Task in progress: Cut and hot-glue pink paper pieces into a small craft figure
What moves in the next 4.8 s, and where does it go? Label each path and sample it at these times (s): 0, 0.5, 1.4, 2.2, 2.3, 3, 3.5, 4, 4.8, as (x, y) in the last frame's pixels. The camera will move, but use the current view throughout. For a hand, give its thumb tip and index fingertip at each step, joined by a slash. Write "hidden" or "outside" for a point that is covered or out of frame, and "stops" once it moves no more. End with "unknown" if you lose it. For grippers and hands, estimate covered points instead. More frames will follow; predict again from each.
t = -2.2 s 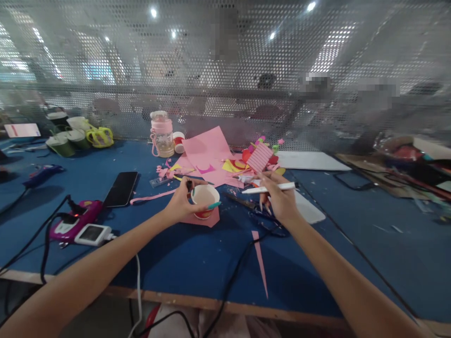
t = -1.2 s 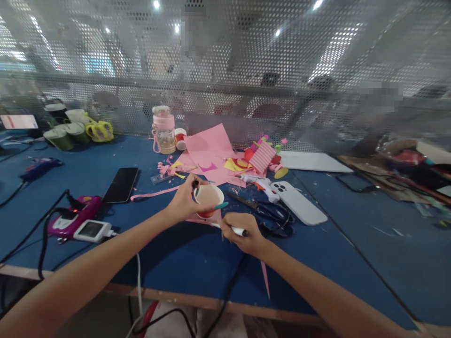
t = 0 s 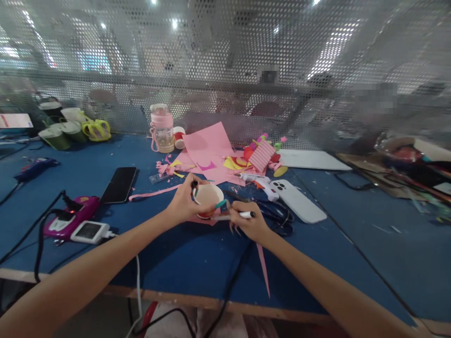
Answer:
white marker pen: (236, 216) (232, 205) (230, 191) (234, 205) (235, 208) (235, 213) (234, 211) (234, 200) (229, 187)
right hand: (229, 210)/(243, 222) (226, 193)/(236, 206) (223, 185)/(230, 194) (229, 195)/(235, 208) (229, 197)/(236, 212) (229, 203)/(236, 219) (228, 199)/(236, 216) (229, 190)/(235, 202) (221, 181)/(226, 191)

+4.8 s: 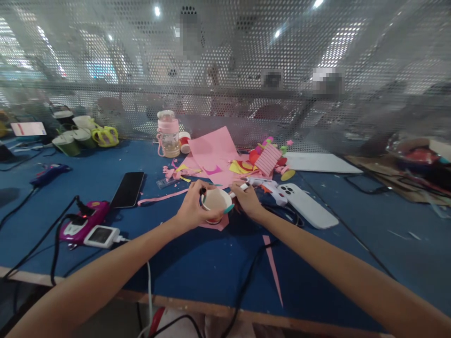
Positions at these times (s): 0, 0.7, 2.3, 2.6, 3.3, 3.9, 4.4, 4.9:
white marker pen: (237, 192) (239, 192) hidden hidden (219, 179) (239, 188) (245, 202) (250, 247)
left hand: (222, 210)/(214, 190) (222, 210)/(214, 189) (229, 215)/(214, 188) (227, 215)/(213, 190) stops

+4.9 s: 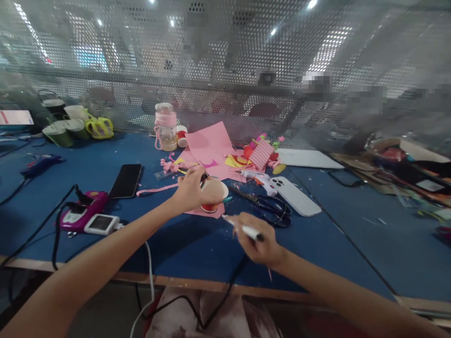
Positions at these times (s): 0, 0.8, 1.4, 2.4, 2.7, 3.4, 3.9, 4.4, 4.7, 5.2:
red and white paper cup: (212, 194) (213, 196) (213, 195) (208, 181) (172, 165) (187, 174) (187, 174) (202, 174) (186, 162) (155, 156)
white marker pen: (244, 228) (183, 224) (185, 227) (241, 228) (250, 189) (234, 194) (226, 213) (244, 178) (240, 180) (213, 163)
black marker cap: (204, 177) (205, 178) (205, 178) (194, 170) (161, 154) (209, 191) (212, 207) (232, 168) (227, 173) (213, 155)
left hand: (221, 201)/(209, 181) (220, 203)/(209, 184) (220, 203)/(208, 183) (215, 188)/(205, 169) (177, 160)/(167, 153) (208, 192)/(208, 194) (210, 210)/(212, 212) (208, 182)/(206, 160) (191, 163)/(185, 145) (197, 187)/(184, 157)
right hand: (236, 226)/(228, 227) (189, 219)/(183, 209) (190, 223)/(183, 212) (235, 227)/(227, 228) (250, 186)/(249, 189) (252, 185)/(240, 196) (241, 216)/(232, 231) (247, 182)/(235, 181) (243, 185)/(233, 178) (210, 167)/(215, 154)

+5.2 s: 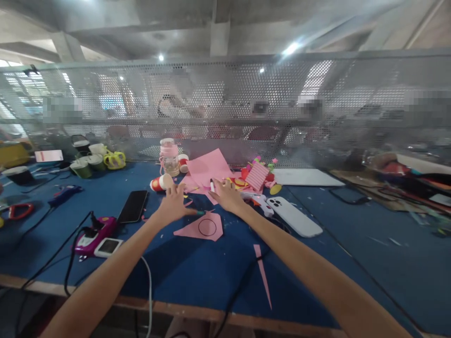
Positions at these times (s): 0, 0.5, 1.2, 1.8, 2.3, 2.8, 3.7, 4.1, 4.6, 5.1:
small pointed pink paper piece: (203, 227) (206, 223) (213, 226) (199, 196) (198, 177) (230, 169) (220, 186) (219, 186) (224, 191) (223, 192)
blue-handled scissors: (272, 221) (259, 220) (255, 221) (246, 196) (255, 197) (251, 208) (242, 216) stops
left hand: (198, 210)/(186, 183) (199, 234)/(199, 203) (205, 242)/(201, 203) (201, 209)/(193, 187) (200, 196)/(192, 176) (226, 184)/(217, 168) (219, 208)/(209, 186) (219, 208)/(209, 187) (224, 215)/(215, 192) (225, 216)/(214, 193)
right hand: (210, 190)/(214, 179) (253, 219)/(256, 212) (259, 230)/(255, 217) (242, 203)/(244, 195) (250, 200)/(245, 200) (250, 204)/(236, 216) (238, 216)/(237, 230) (236, 215)/(235, 229) (238, 217)/(239, 230) (238, 216)/(236, 228)

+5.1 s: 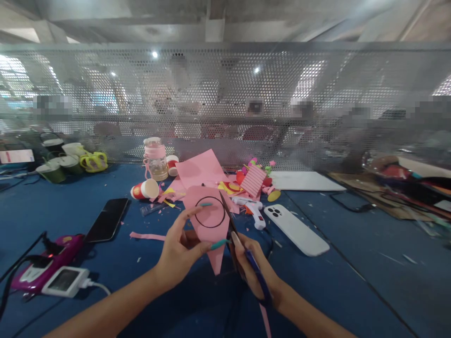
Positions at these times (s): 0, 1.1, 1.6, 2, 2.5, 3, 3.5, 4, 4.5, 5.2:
left hand: (214, 243)/(202, 211) (216, 242)/(207, 207) (214, 241)/(207, 206) (215, 241)/(207, 206) (213, 241)/(208, 204) (206, 225)/(201, 210) (209, 231)/(200, 206) stops
right hand: (231, 241)/(229, 252) (234, 235)/(237, 251) stops

